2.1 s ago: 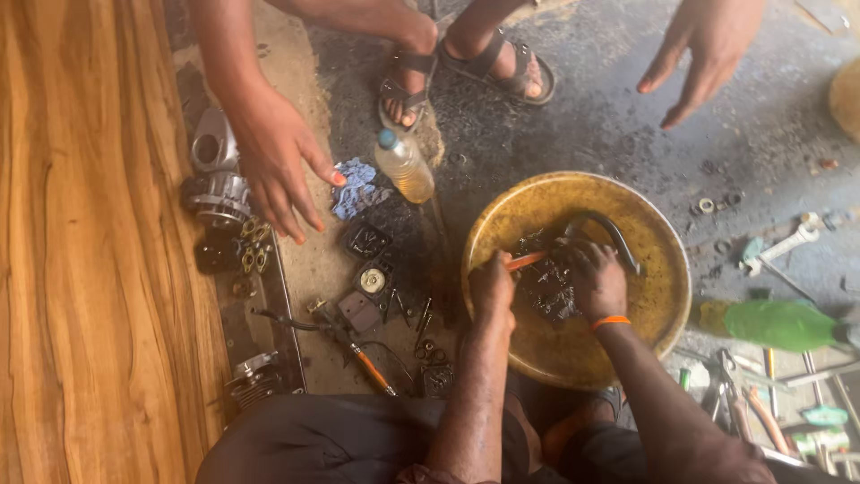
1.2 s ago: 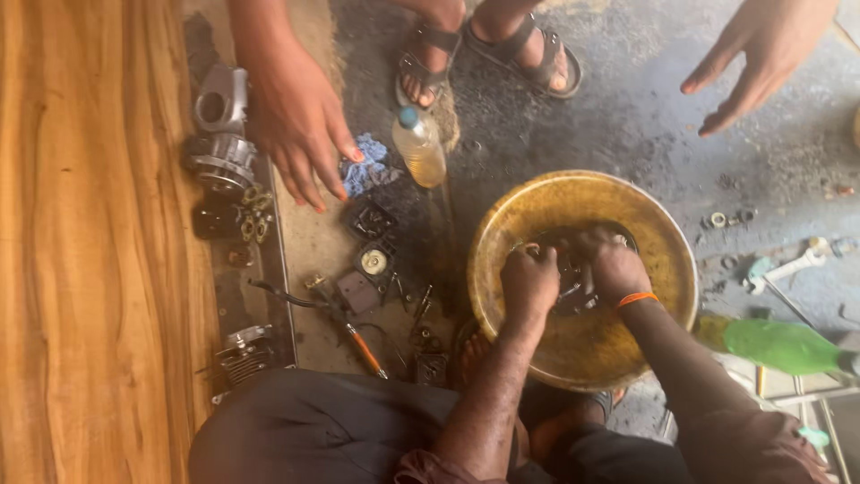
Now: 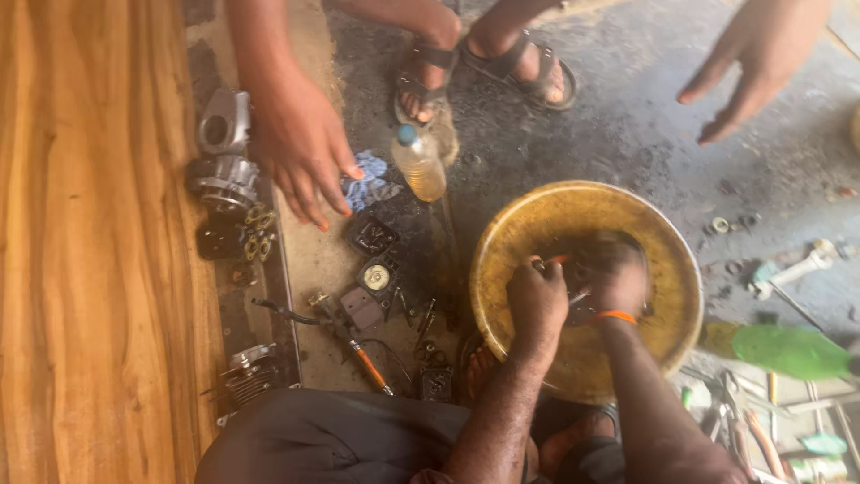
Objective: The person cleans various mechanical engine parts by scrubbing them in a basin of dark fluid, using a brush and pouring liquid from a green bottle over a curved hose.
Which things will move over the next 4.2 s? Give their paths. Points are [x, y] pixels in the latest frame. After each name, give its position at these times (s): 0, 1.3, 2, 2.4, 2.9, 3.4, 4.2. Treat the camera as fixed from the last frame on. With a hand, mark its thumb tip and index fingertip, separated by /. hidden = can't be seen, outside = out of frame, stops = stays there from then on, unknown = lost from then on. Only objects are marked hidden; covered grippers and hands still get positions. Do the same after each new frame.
orange and black curved hose assembly: [564, 258] [566, 307] [542, 294] [542, 296] [538, 292] [541, 292] [539, 284]
dark-handled cleaning brush: hidden [637, 333] [604, 337] [650, 292] [610, 329] [602, 328] hidden
left hand: [553, 259]/[539, 258] [553, 265]/[549, 253] [571, 315]/[578, 319] [570, 320]/[570, 326] [539, 286]/[570, 319] [535, 292]/[541, 313] [568, 329]/[557, 327]
right hand: [597, 257]/[600, 238] [607, 326]/[602, 328] [584, 329]/[572, 330] [632, 285]/[622, 285] [592, 338]/[580, 327] [583, 328]/[572, 325] [574, 316]/[557, 303]

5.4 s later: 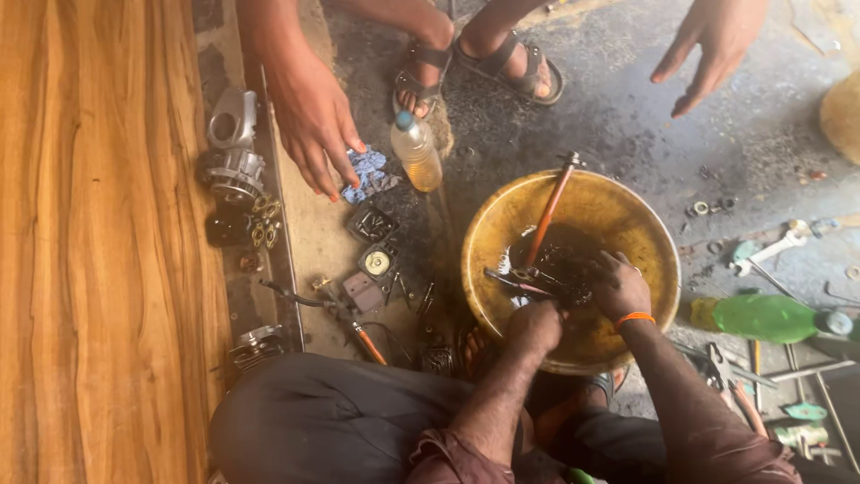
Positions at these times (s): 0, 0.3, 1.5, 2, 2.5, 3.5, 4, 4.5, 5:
orange and black curved hose assembly: [536, 273] [549, 269] [569, 271] [574, 271] [568, 276] [539, 256] [549, 251] [542, 246] [534, 247]
dark-handled cleaning brush: hidden [619, 288] [597, 324] [649, 298] [638, 294] [601, 285] [580, 280] [596, 266] [609, 277]
left hand: [563, 319]/[548, 322] [562, 294]/[556, 298] [556, 277]/[544, 287] [569, 288]/[553, 320] [579, 307]/[572, 309] [547, 254]/[534, 254] [552, 250]/[535, 237] [542, 250]/[524, 232] [533, 243]/[513, 227]
right hand: [594, 283]/[580, 266] [601, 288]/[603, 286] [570, 328]/[568, 324] [615, 301]/[610, 290] [602, 294]/[594, 289] [593, 285]/[588, 275] [577, 289]/[564, 277] [586, 275]/[577, 265] [671, 297]/[654, 293]

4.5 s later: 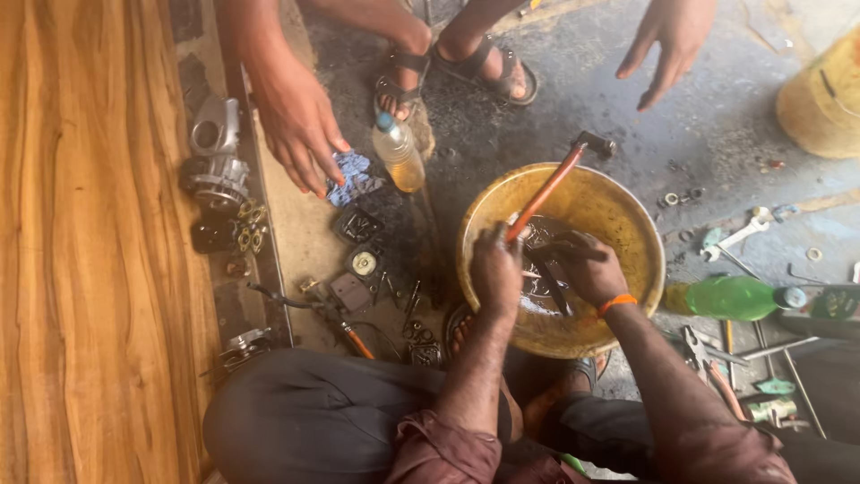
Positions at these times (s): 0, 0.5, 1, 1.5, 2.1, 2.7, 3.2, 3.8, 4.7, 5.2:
orange and black curved hose assembly: [520, 234] [512, 235] [520, 237] [529, 238] [569, 270] [569, 254] [560, 251] [579, 244] [576, 232] [577, 224]
dark-handled cleaning brush: [571, 251] [586, 280] stops
green plastic bottle: [728, 297] [728, 297] [722, 302] [769, 279] [844, 207] [843, 204] [815, 199] [807, 201] [854, 195] outside
left hand: [520, 238]/[502, 222] [511, 231]/[492, 218] [527, 233]/[511, 231] [543, 239]/[526, 229] [572, 225]/[582, 238] [571, 217]/[590, 245] [558, 213]/[580, 238] [563, 218]/[586, 236] [559, 227]/[571, 224] [573, 202]/[579, 208]
right hand: [563, 260]/[554, 252] [643, 278]/[629, 275] [729, 301]/[685, 290] [827, 274]/[765, 257] [724, 260]/[753, 224] [777, 243]/[805, 215] [812, 223]/[825, 203] [804, 222]/[828, 188] [786, 226]/[843, 167] [813, 215]/outside

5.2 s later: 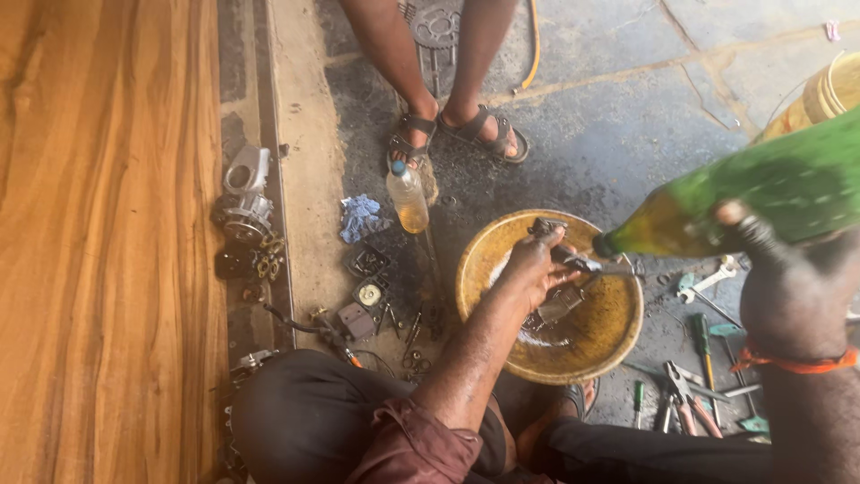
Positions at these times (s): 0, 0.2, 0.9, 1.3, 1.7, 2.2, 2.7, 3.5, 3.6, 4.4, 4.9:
orange and black curved hose assembly: [564, 250] [564, 244] [573, 252] [574, 238] [586, 208] [592, 237] [595, 249] [574, 230] [573, 225] [590, 253] [556, 248]
green plastic bottle: [746, 192] [760, 180] [765, 180] [763, 211] [761, 221] [781, 197] [787, 190] [807, 236] [762, 252] [671, 248] [745, 223]
left hand: [561, 231]/[566, 238] [568, 238]/[563, 227] [577, 215]/[584, 216] [578, 207]/[577, 199] [565, 180]/[573, 185] [583, 217]/[585, 233] [586, 230]/[589, 230] [539, 203]/[561, 205] [536, 201]/[553, 204] [569, 236]/[588, 214] [559, 236]/[561, 213]
right hand: [716, 208]/[748, 174] [730, 197]/[774, 166] [735, 201]/[772, 167] [729, 226]/[767, 186] [726, 238]/[765, 194] [775, 211]/[797, 200] [752, 197]/[803, 164] [831, 216]/[786, 209] [798, 223]/[745, 221] [707, 225]/[665, 225] [739, 212]/[717, 203]

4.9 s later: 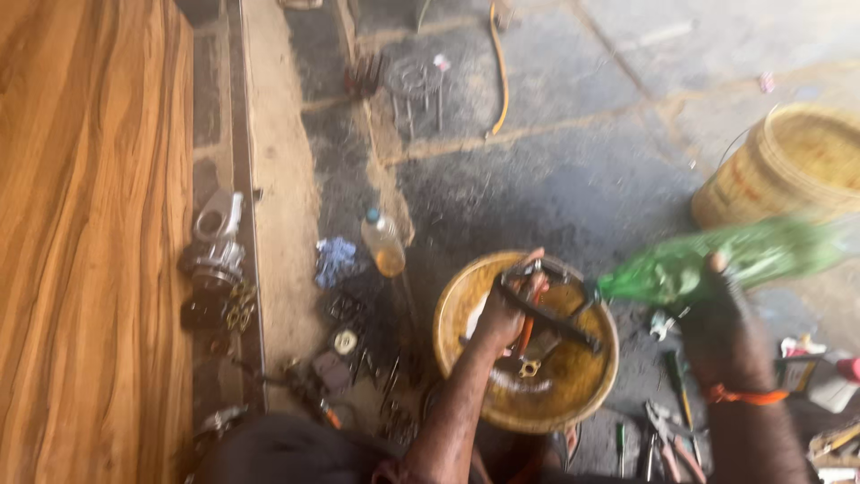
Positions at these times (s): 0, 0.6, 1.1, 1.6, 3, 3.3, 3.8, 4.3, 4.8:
orange and black curved hose assembly: [537, 286] [523, 283] [525, 283] [541, 267] [553, 290] [539, 243] [540, 272] [553, 286] [555, 271]
green plastic bottle: [719, 261] [684, 230] [676, 238] [699, 235] [745, 284] [721, 258] [712, 277] [705, 271] [714, 256]
left hand: [540, 275]/[540, 250] [528, 271]/[544, 263] [524, 268]/[548, 262] [528, 252]/[564, 263] [571, 298]/[579, 301] [547, 254]/[562, 268] [537, 241]/[549, 246] [540, 263]/[555, 264] [557, 274]/[557, 268]
right hand: [712, 251]/[690, 241] [633, 252]/[663, 227] [659, 246]/[699, 216] [691, 253]/[716, 231] [696, 293]/[714, 255] [694, 281]/[729, 254] [703, 287]/[731, 261] [719, 275]/[736, 261] [710, 256]/[739, 235]

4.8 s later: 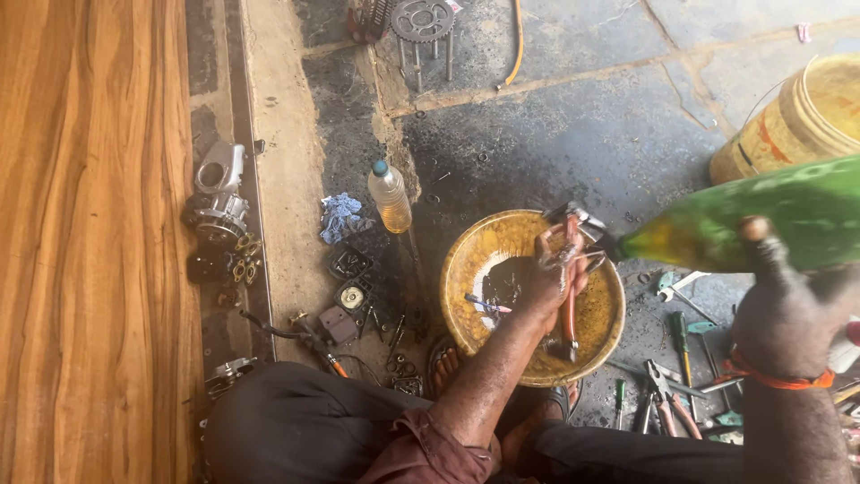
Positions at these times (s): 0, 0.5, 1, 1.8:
orange and black curved hose assembly: [575, 235] [587, 248] [578, 266] [540, 282]
green plastic bottle: [759, 222] [759, 210] [775, 219] [781, 200]
left hand: [578, 239]/[577, 233] [570, 224]/[590, 239] [572, 245]/[581, 244] [538, 230]/[547, 259]
right hand: [756, 221]/[791, 200] [782, 210]/[791, 198] [809, 212]/[816, 189] [800, 190]/[822, 167]

